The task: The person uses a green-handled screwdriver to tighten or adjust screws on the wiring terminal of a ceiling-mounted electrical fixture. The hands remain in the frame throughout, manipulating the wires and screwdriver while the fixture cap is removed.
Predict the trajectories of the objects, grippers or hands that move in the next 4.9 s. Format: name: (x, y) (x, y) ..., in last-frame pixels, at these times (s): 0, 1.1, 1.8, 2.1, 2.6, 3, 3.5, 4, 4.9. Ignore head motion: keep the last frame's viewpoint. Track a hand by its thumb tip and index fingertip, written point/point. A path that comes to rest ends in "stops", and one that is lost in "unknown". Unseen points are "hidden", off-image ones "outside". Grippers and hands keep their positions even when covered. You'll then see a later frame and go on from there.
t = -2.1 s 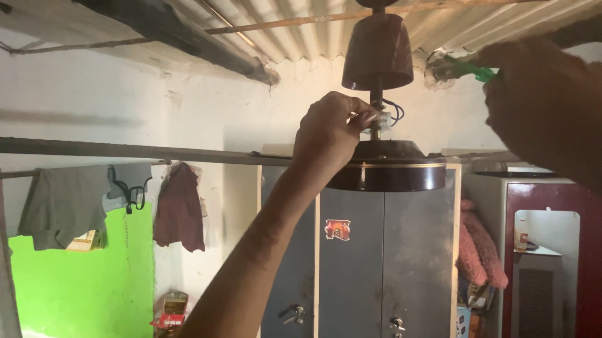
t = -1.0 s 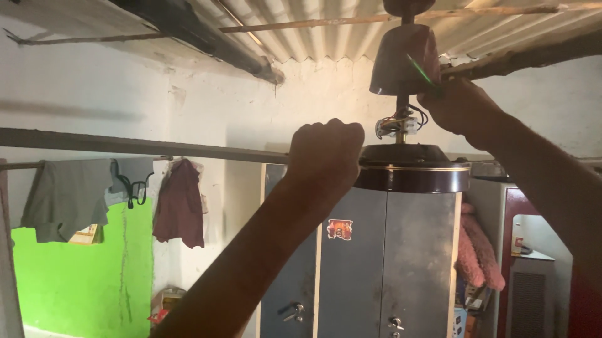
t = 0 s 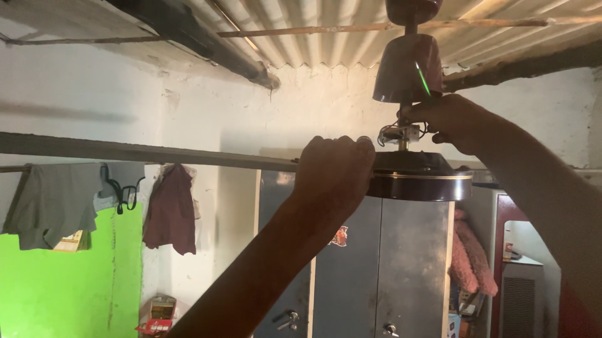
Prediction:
green-handled screwdriver: (425, 84) (395, 103) (459, 88) (457, 124) (441, 118) (439, 117) (430, 119) (428, 122) (425, 122)
left hand: (361, 160)/(356, 165) (365, 160)/(358, 168) (371, 138)/(366, 141) (395, 117)/(380, 115) (390, 117)/(383, 115) (382, 115)/(374, 112) (377, 118)/(376, 108) (377, 115)/(372, 109) (373, 109)/(364, 107)
right hand: (407, 112)/(402, 111) (397, 110)/(412, 93) (441, 126)/(461, 80) (468, 117)/(466, 121) (451, 125)/(442, 118) (449, 121)/(438, 115) (461, 124)/(437, 115) (458, 129)/(433, 116) (448, 134)/(451, 133)

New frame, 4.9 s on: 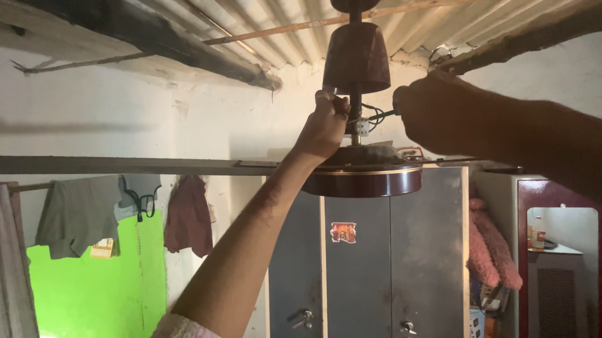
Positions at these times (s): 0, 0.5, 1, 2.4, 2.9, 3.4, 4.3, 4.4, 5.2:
green-handled screwdriver: (389, 114) (392, 112) (386, 111) (394, 116) (390, 114) (398, 112) (405, 118) (401, 115) (398, 114)
left hand: (344, 104)/(337, 102) (345, 105)/(338, 99) (347, 104)/(339, 98) (348, 99)/(343, 99) (350, 102)/(343, 100) (350, 107)/(345, 96) (349, 102)/(342, 95) (352, 105)/(348, 94) (352, 103)/(343, 93)
right hand: (414, 124)/(418, 123) (407, 110)/(404, 122) (409, 120)/(390, 109) (429, 116)/(399, 120) (419, 121)/(393, 109) (416, 119)/(417, 115) (421, 133)/(425, 132) (417, 124)/(414, 128) (408, 110)/(416, 118)

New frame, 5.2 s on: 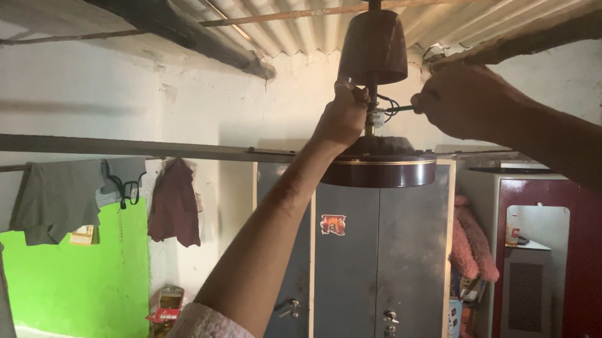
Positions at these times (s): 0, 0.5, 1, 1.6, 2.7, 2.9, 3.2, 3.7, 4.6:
left hand: (362, 94)/(351, 85) (361, 97)/(354, 85) (362, 94)/(358, 87) (364, 91)/(355, 83) (362, 96)/(361, 94) (369, 95)/(359, 91) (365, 97)/(358, 88) (364, 100)/(359, 97) (363, 99)/(358, 95)
right hand: (419, 104)/(425, 112) (400, 102)/(420, 91) (401, 116)/(417, 110) (406, 111)/(407, 112) (411, 125)/(415, 109) (400, 110)/(423, 123) (407, 117)/(413, 105) (420, 122)/(422, 109) (399, 104)/(417, 80)

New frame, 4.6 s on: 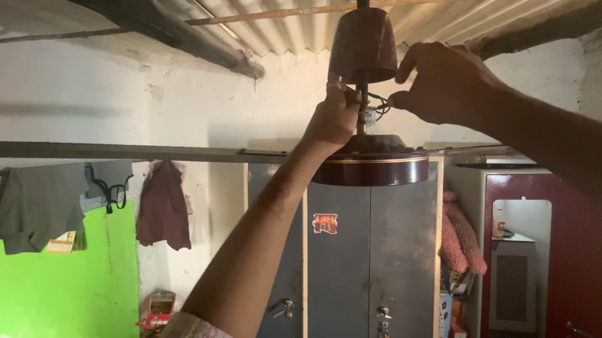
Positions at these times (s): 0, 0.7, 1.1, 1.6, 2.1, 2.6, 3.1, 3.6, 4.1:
green-handled screwdriver: (395, 104) (397, 93) (385, 101) (390, 99) (398, 101) (443, 96) (475, 103) (415, 111) (409, 111)
right hand: (392, 105)/(409, 81) (402, 112)/(399, 99) (383, 125)/(377, 123) (378, 112)/(382, 113) (402, 119)/(395, 113) (422, 105)/(449, 109) (457, 97)/(461, 108) (430, 106)/(423, 106) (417, 107)/(413, 111)

